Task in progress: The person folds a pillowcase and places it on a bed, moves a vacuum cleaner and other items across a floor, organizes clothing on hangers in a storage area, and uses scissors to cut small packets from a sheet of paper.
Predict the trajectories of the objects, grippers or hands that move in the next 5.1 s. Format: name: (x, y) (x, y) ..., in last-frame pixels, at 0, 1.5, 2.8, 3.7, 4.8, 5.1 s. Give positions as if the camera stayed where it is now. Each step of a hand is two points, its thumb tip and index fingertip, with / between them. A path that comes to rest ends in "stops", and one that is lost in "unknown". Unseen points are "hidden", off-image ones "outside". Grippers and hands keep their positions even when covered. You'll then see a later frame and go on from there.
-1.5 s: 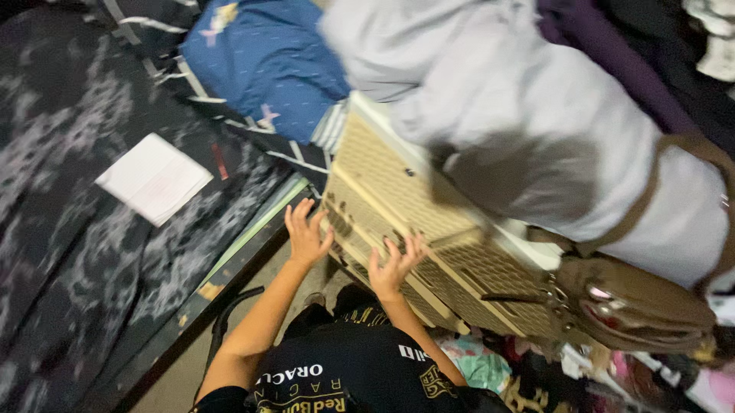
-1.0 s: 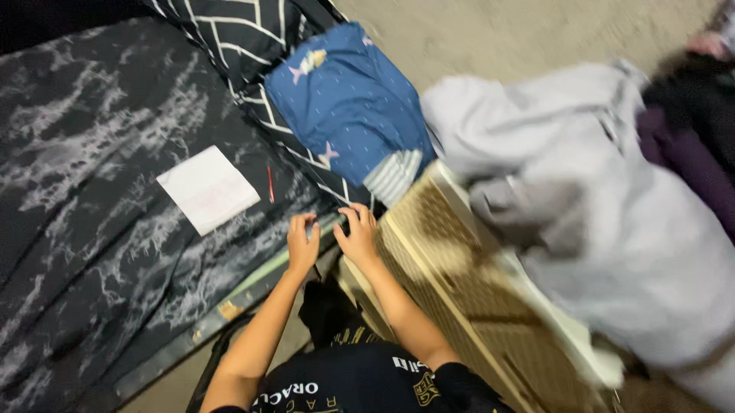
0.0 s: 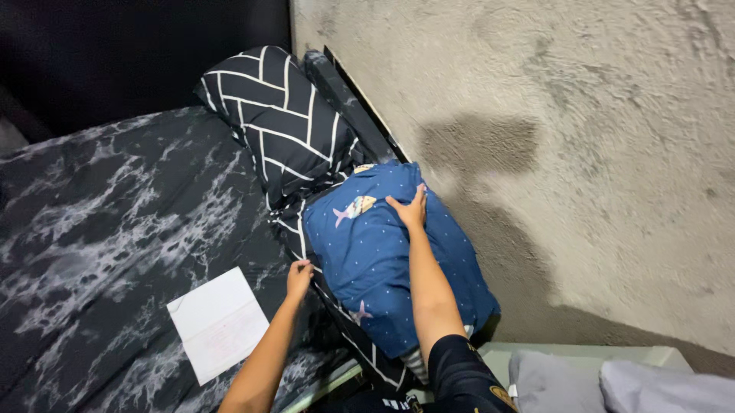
blue fish-print blanket: (390, 255) (351, 360) (293, 373) (150, 202) (160, 355) (163, 374)
left hand: (314, 259)/(311, 255) (259, 383)/(255, 375) (129, 412)/outside outside outside outside
right hand: (383, 196)/(425, 176) outside/(278, 382) (410, 390)/(414, 365) (287, 84)/(292, 43) (285, 377)/(266, 365) (296, 384)/(279, 373)

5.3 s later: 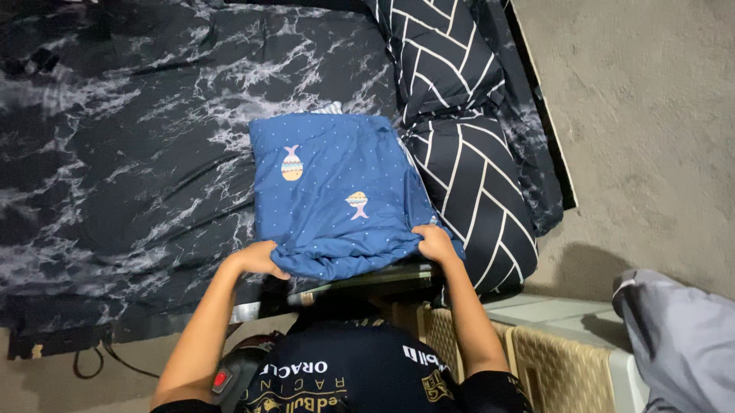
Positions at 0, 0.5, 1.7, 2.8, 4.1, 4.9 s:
blue fish-print blanket: (339, 195) (326, 144) (320, 157) (433, 144) (477, 200) (477, 200)
left hand: (285, 278)/(293, 260) (249, 110)/(225, 97) (276, 158)/(281, 156) (371, 93)/(389, 85) (432, 144)/(437, 151) (474, 121)/(462, 127)
right hand: (423, 240)/(412, 229) (422, 101)/(427, 92) (384, 142)/(389, 148) (547, 214)/(524, 195) (473, 182)/(462, 180) (475, 111)/(476, 107)

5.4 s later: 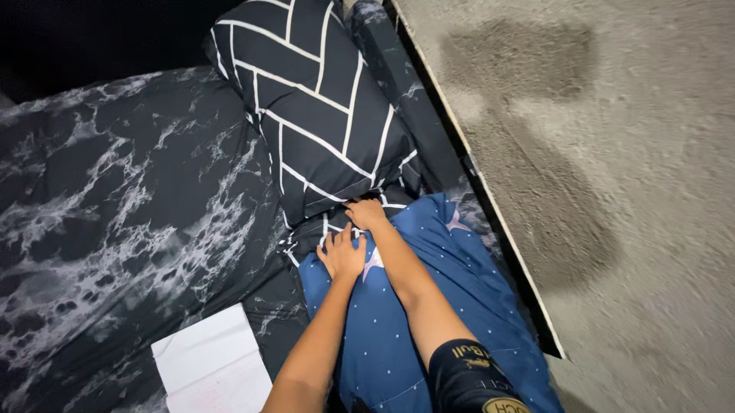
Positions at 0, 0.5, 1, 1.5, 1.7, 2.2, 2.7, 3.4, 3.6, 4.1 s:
blue fish-print blanket: (419, 315) (419, 315) (419, 315) (419, 315) (419, 315) (420, 343) (425, 344) (429, 351) stops
black pillow with white herringbone lines: (312, 106) (312, 106) (314, 107) (314, 113) (323, 137) (331, 144) stops
left hand: (362, 237)/(346, 222) (355, 237)/(338, 226) (349, 238)/(329, 223) (349, 245)/(330, 224) (352, 260)/(336, 231) (355, 288)/(349, 264) (346, 350)/(339, 314) outside outside unknown
right hand: (345, 212)/(343, 203) (348, 208)/(346, 198) (363, 178)/(370, 175) (417, 164)/(416, 179) (440, 195)/(439, 210) (421, 269)/(421, 269) (379, 306)/(390, 302) outside outside outside

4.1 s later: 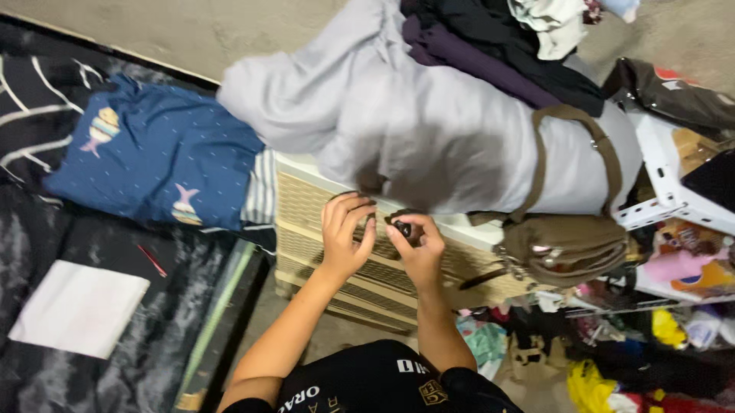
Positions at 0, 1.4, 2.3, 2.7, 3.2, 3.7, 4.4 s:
notebook with pink cover: (79, 310) (79, 310) (79, 310) (90, 302) (90, 300) (104, 310) (119, 302)
red pen: (152, 259) (152, 259) (152, 259) (152, 259) (153, 260) (112, 248) (115, 291)
small black hair tie: (402, 228) (175, 303) (120, 237) (96, 229) stops
left hand: (372, 219)/(372, 208) (100, 359)/(102, 355) (85, 321)/(90, 326) (72, 330)/(69, 344) (77, 321)/(83, 326) (94, 337)/(85, 342) (115, 343)/(99, 340)
right hand: (390, 229)/(400, 219) (152, 310)/(143, 306) (85, 236)/(85, 232) (63, 228)/(56, 223) (123, 252)/(105, 253) (105, 242)/(103, 240) (86, 280)/(71, 257)

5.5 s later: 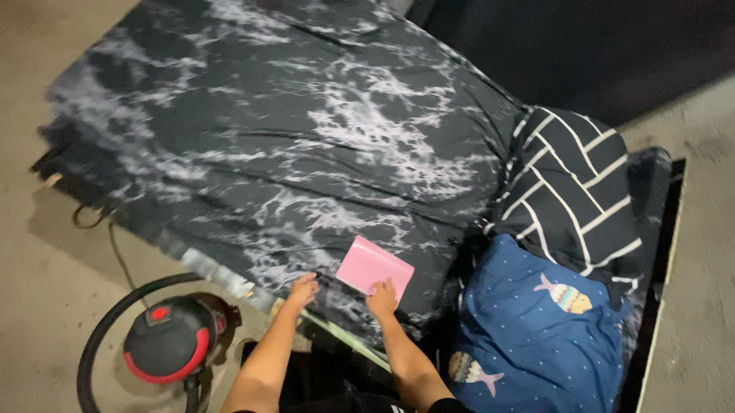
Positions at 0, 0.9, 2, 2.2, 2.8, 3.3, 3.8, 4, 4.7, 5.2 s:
left hand: (322, 281)/(322, 264) (165, 334)/(170, 328) outside outside outside outside outside outside outside outside
right hand: (368, 293)/(373, 280) (239, 323)/(240, 328) (111, 342)/(123, 343) (34, 370)/(42, 373) outside outside outside outside outside outside

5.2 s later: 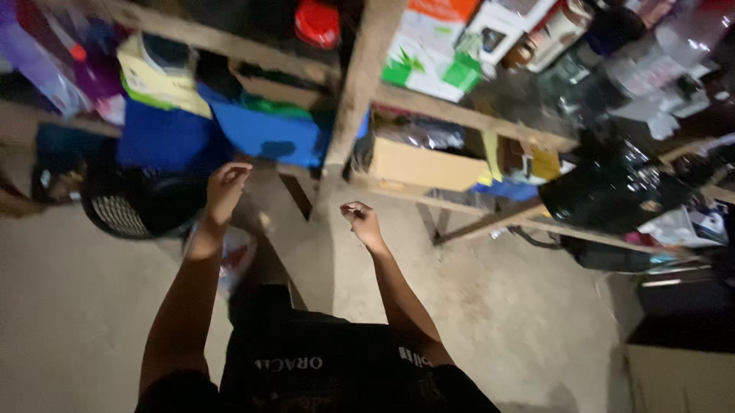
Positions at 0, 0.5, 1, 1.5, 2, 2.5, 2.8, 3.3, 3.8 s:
left hand: (247, 172)/(248, 167) (244, 83)/(233, 77) (248, 86)/(254, 94) (246, 91)/(249, 96) (255, 85)/(257, 90) (232, 85)/(203, 52) (228, 77)/(209, 43) (229, 77)/(196, 48) (375, 248)/(382, 247)
right hand: (345, 211)/(343, 209) (303, 110)/(323, 98) (307, 106)/(316, 94) (303, 94)/(306, 85) (293, 121)/(328, 96) (294, 99)/(322, 112) (286, 87)/(308, 105) (297, 121)/(310, 117) (393, 261)/(392, 260)

